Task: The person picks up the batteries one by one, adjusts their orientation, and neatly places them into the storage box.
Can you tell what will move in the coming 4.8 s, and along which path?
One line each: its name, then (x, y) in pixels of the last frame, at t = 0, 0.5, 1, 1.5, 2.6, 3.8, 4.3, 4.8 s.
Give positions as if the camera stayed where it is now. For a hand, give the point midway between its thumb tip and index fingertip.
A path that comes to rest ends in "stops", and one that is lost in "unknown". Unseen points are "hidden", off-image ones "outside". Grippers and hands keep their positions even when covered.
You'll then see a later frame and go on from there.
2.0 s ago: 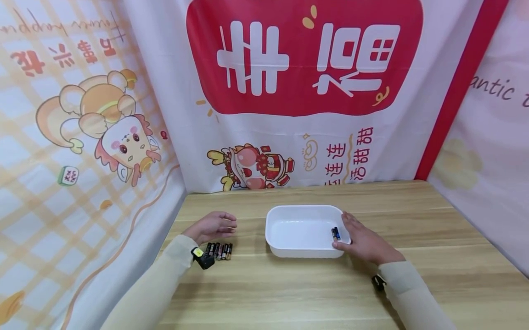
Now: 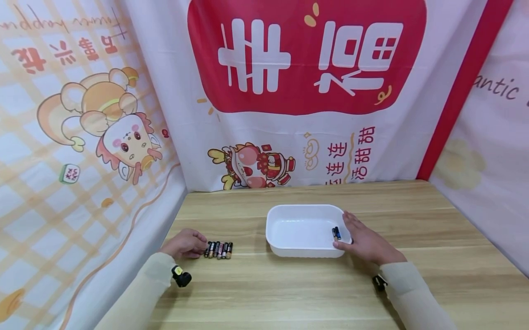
black battery with silver end: (207, 248) (208, 249) (207, 249) (205, 248) (206, 240) (226, 227) (245, 225) (258, 224)
left hand: (204, 245) (206, 245) (205, 246) (204, 245) (204, 236) (224, 223) (242, 221) (255, 220)

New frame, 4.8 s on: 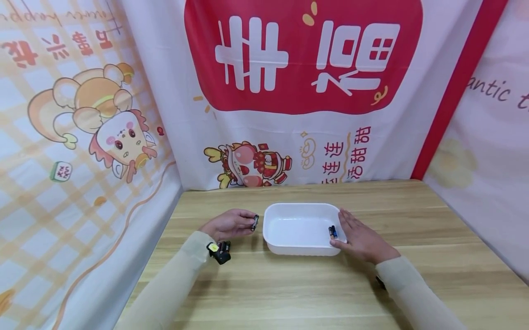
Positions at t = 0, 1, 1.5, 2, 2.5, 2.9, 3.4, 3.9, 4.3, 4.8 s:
black battery with silver end: (255, 223) (281, 217) (290, 219) (297, 224) (305, 222) (315, 224) (319, 230) (324, 228) (327, 231) (327, 232)
left hand: (252, 219) (278, 214) (288, 215) (295, 221) (303, 220) (313, 221) (318, 228) (323, 226) (326, 228) (324, 231)

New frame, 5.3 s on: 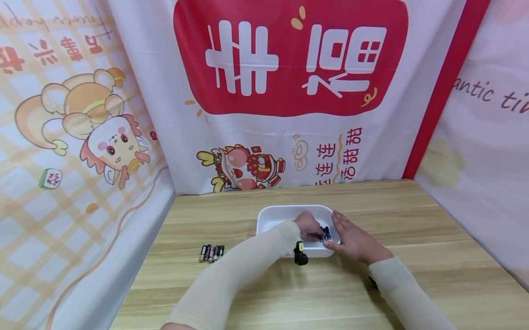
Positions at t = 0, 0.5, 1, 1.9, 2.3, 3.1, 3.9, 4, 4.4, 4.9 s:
left hand: (316, 233) (315, 232) (301, 224) (253, 218) (238, 221) (214, 232) (197, 242) (197, 242) (197, 245) (200, 247)

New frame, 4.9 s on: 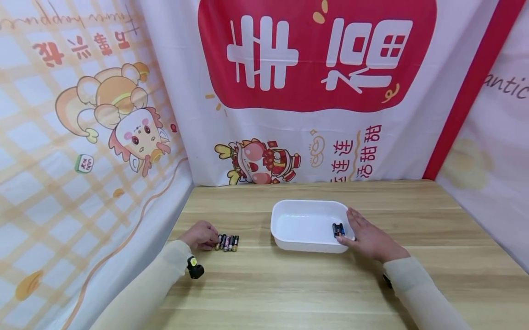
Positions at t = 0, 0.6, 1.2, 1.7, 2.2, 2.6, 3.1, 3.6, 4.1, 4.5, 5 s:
black battery with copper end: (218, 242) (217, 243) (214, 242) (213, 241) (212, 237) (211, 234) (211, 229) (214, 225) (220, 217) (228, 211) (241, 209)
left hand: (215, 239) (215, 240) (212, 239) (212, 239) (212, 233) (209, 230) (210, 226) (211, 222) (217, 214) (226, 208) (239, 206)

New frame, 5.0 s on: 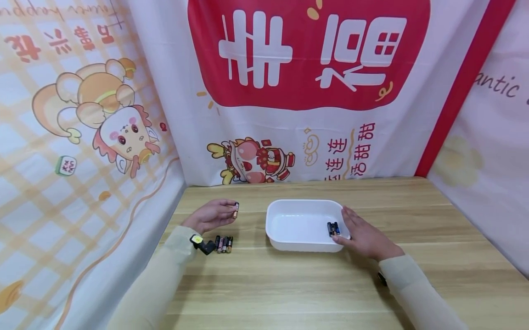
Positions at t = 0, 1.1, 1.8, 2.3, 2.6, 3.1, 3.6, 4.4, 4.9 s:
black battery with copper end: (236, 210) (258, 202) (268, 201) (275, 200) (281, 201) (290, 200) (299, 201) (306, 207) (311, 211)
left hand: (233, 206) (254, 199) (265, 197) (272, 196) (277, 196) (287, 197) (296, 197) (304, 203) (308, 207)

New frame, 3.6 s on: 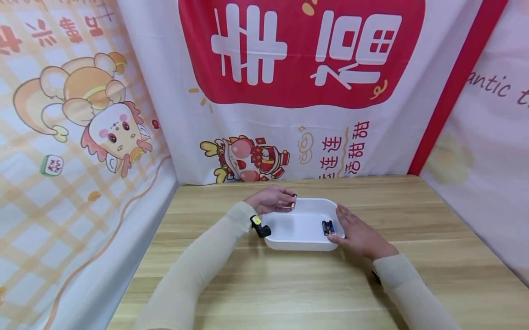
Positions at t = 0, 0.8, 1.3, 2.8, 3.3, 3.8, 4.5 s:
black battery with copper end: (294, 202) (301, 207) (305, 211) (319, 226) stops
left hand: (291, 197) (298, 203) (303, 207) (317, 225) stops

